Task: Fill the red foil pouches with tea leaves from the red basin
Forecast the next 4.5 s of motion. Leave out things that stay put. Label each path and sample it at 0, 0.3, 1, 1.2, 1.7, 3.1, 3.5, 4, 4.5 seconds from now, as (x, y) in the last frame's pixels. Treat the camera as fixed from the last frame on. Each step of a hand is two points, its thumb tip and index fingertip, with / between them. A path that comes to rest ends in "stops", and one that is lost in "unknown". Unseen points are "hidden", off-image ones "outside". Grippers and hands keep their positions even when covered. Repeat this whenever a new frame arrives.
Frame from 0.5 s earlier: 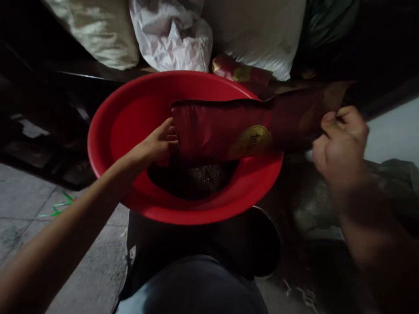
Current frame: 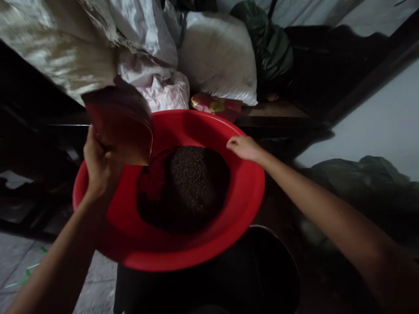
red foil pouch: (121, 124) (143, 148) (178, 151) (175, 156) (172, 153) (176, 152) (170, 150) (172, 143) (164, 153)
left hand: (121, 150)/(119, 131) (129, 153)/(133, 142) (169, 151)/(184, 132) (168, 152)/(179, 126) (163, 154)/(175, 131) (163, 155)/(175, 132) (155, 153)/(166, 131) (160, 143)/(164, 123) (150, 142)/(153, 137)
right hand: (228, 142)/(226, 140) (192, 169)/(193, 156) (188, 134)/(187, 131) (179, 129)/(176, 125) (195, 166)/(202, 155) unknown

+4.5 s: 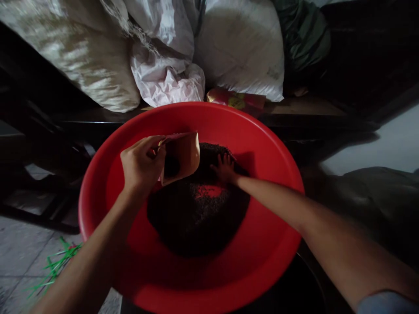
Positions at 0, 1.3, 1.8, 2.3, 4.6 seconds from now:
red foil pouch: (178, 159) (177, 160) (214, 137) (217, 134) (173, 149)
left hand: (163, 146)/(166, 139) (155, 145)/(157, 140) (183, 182)/(172, 171) (181, 187)/(191, 177) (207, 163)/(202, 151)
right hand: (211, 162)/(217, 157) (192, 144)/(193, 146) (240, 99)/(235, 93) (232, 105)/(229, 101) (197, 123)/(201, 135)

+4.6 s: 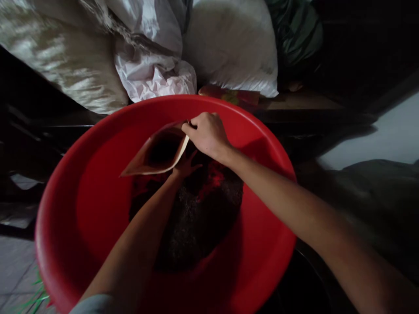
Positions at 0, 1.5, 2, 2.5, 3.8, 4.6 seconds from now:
red foil pouch: (159, 153) (182, 138) (169, 143) (179, 144) (192, 136) (162, 133)
left hand: (202, 165)/(196, 153) (145, 145)/(175, 140) (109, 166)/(147, 159) (156, 156)/(172, 129) (177, 156)/(177, 112) (139, 149)/(145, 128)
right hand: (184, 122)/(189, 136) (204, 125)/(191, 128) (200, 132)/(194, 140) (188, 207)/(189, 188) (191, 214)/(189, 189) (186, 216)/(188, 209)

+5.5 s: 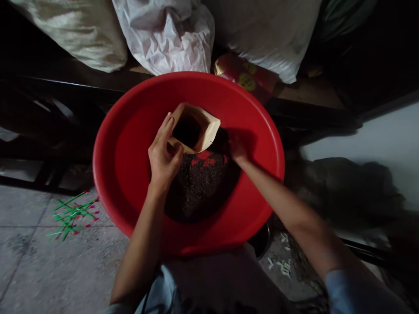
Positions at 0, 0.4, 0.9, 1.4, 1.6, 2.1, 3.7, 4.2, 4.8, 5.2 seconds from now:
red foil pouch: (192, 129) (193, 132) (193, 133) (179, 132) (193, 134) (193, 137) (184, 140) (189, 155) (186, 143) (188, 146)
left hand: (183, 144)/(179, 116) (180, 145)/(179, 122) (177, 146)/(177, 122) (175, 150)/(173, 116) (179, 144)/(175, 114) (178, 149)/(176, 119) (188, 194)/(188, 177) (199, 213)/(207, 201) (194, 158)/(201, 155) (193, 172)/(201, 163)
right hand: (230, 143)/(228, 136) (189, 183)/(186, 169) (187, 208)/(183, 203) (184, 137)/(177, 129) (225, 129)/(221, 129) (204, 199)/(210, 187) (197, 115)/(190, 108) (202, 134)/(195, 122) (206, 144)/(202, 136) (207, 149)/(205, 153)

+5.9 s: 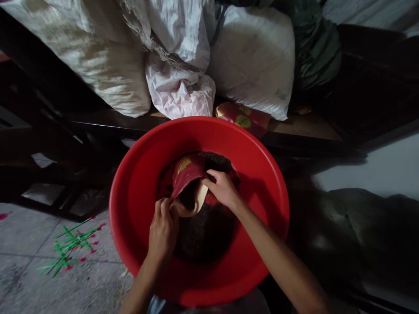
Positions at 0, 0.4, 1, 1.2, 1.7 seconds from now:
red foil pouch: (189, 181) (192, 177) (188, 164) (188, 165) (180, 159)
left hand: (174, 207)/(174, 200) (169, 184)/(167, 178) (172, 167)/(170, 163) (172, 167)/(171, 159) (172, 168)/(165, 156)
right hand: (202, 181)/(202, 181) (201, 202)/(197, 192) (187, 253)/(181, 233) (189, 250)/(184, 238) (178, 178)/(171, 164)

